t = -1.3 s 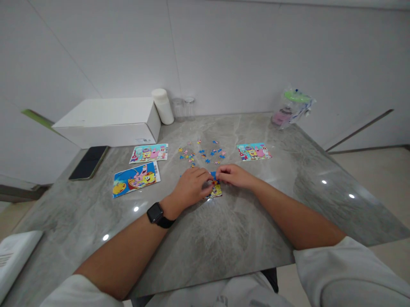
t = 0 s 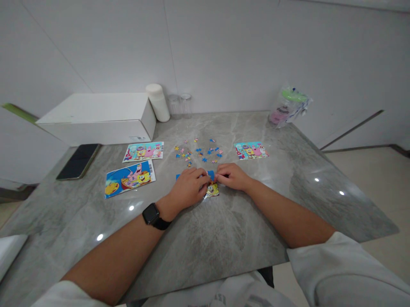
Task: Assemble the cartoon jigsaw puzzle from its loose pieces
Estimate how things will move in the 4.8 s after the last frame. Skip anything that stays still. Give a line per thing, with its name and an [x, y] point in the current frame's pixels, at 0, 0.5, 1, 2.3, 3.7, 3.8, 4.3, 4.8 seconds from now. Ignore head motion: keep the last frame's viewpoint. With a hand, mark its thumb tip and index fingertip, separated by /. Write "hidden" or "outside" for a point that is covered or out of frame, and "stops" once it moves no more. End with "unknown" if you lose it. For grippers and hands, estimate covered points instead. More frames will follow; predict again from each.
pink and blue puzzle piece: [213, 181] [213, 180] [213, 180] [205, 176] stops
left hand: [208, 184]/[211, 183] [206, 186]/[213, 185] [205, 186]/[212, 185] [194, 159]/[190, 170] [179, 157]/[181, 154] [179, 157]/[181, 154] [182, 158]/[184, 155] [189, 163]/[191, 164]
right hand: [215, 177]/[218, 185] [214, 178]/[219, 185] [214, 179]/[220, 186] [214, 175]/[213, 179] [217, 164]/[215, 163] [216, 164]/[215, 163] [216, 165]/[216, 166] [199, 158]/[199, 154]

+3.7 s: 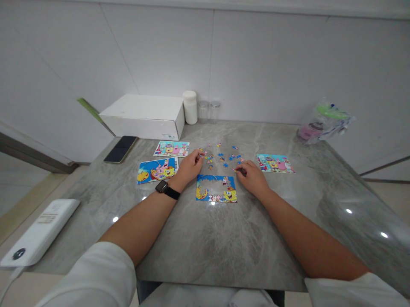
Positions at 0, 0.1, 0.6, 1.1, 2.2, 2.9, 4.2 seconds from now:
pink patterned puzzle piece: hidden hidden [207, 157] [212, 162] [216, 165] [216, 165] [221, 174]
left hand: [203, 158]/[205, 156] [203, 158]/[205, 156] [206, 160]/[208, 158] [213, 166]/[213, 166] [214, 165]/[211, 168] [214, 166]/[212, 169] [218, 178]/[219, 176]
right hand: [238, 171]/[235, 170] [236, 171]/[235, 170] [237, 172]/[237, 173] [223, 162]/[222, 159] [220, 164]/[221, 168] [220, 164]/[221, 169] [222, 174]/[223, 176]

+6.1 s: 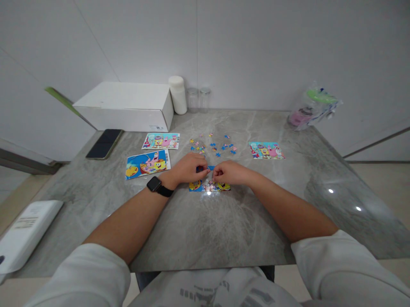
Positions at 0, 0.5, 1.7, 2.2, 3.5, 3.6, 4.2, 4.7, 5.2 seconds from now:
pink patterned puzzle piece: [213, 177] [213, 176] [213, 172] [213, 174] [218, 174] [217, 174] [208, 173] [205, 173] [212, 171]
left hand: [209, 172]/[204, 173] [209, 171]/[205, 173] [212, 173]/[210, 175] [214, 176]/[210, 178] [209, 192]/[211, 191] [209, 192]/[210, 191] [205, 177]/[204, 181] [206, 177]/[204, 183] [203, 180]/[205, 181]
right hand: [215, 180]/[216, 183] [215, 178]/[215, 180] [216, 172]/[217, 173] [216, 173]/[216, 175] [217, 171]/[218, 173] [217, 172]/[218, 173] [208, 173]/[211, 174] [204, 175]/[207, 174] [213, 173]/[210, 174]

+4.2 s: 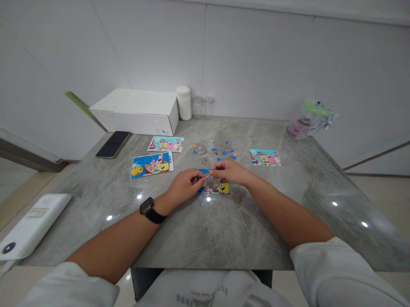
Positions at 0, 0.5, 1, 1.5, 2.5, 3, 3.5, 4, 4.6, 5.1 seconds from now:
pink patterned puzzle piece: [209, 175] [205, 174] [212, 174] [213, 174] [235, 173] stops
left hand: [205, 179]/[204, 183] [207, 179]/[204, 185] [204, 182]/[205, 183] [203, 185]/[205, 186] [196, 171]/[196, 172] [178, 154]/[177, 169] [175, 151]/[180, 168] [178, 154]/[182, 169] [175, 151]/[181, 167] [173, 150]/[182, 166]
right hand: [208, 176]/[212, 177] [204, 176]/[207, 177] [213, 176]/[210, 177] [216, 175]/[213, 176] [238, 173]/[235, 172] [234, 165]/[234, 166] [231, 152]/[231, 161] [204, 145]/[203, 142] [197, 146]/[194, 146] [197, 146]/[194, 145]

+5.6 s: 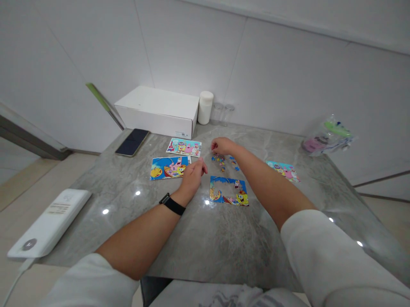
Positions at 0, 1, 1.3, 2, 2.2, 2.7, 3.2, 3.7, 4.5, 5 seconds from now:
yellow patterned puzzle piece: [213, 151] [223, 173] [224, 176] [222, 180] [221, 183] [221, 182] [218, 187] [215, 188] stops
left hand: [201, 158]/[206, 173] [221, 174]/[218, 179] [223, 177]/[219, 181] [221, 181]/[218, 186] [221, 184]/[218, 189] [219, 182]/[215, 188] [218, 189]/[211, 194] [211, 190]/[208, 190] [213, 192]/[210, 192] [217, 192]/[210, 191]
right hand: [214, 152]/[212, 151] [227, 174]/[224, 170] [226, 176]/[223, 173] [222, 183]/[221, 180] [222, 184]/[221, 180] [224, 182]/[223, 180] [221, 188]/[218, 187] [220, 191]/[216, 190] [220, 188]/[216, 186] [218, 192]/[217, 191]

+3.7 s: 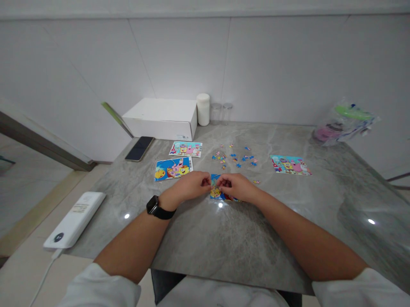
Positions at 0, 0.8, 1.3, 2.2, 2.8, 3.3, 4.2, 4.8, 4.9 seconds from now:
left hand: [211, 187]/[208, 188] [213, 189]/[210, 189] [217, 189]/[211, 189] [216, 183]/[212, 187] [207, 165]/[201, 175] [209, 166]/[201, 175] [207, 165]/[208, 160] [208, 167]/[210, 163] [208, 167]/[210, 164]
right hand: [221, 189]/[217, 188] [221, 186]/[217, 184] [219, 189]/[218, 189] [220, 187]/[218, 187] [245, 153]/[244, 176] [259, 147]/[252, 156] [241, 164]/[238, 161] [237, 167]/[233, 160] [237, 166]/[233, 160]

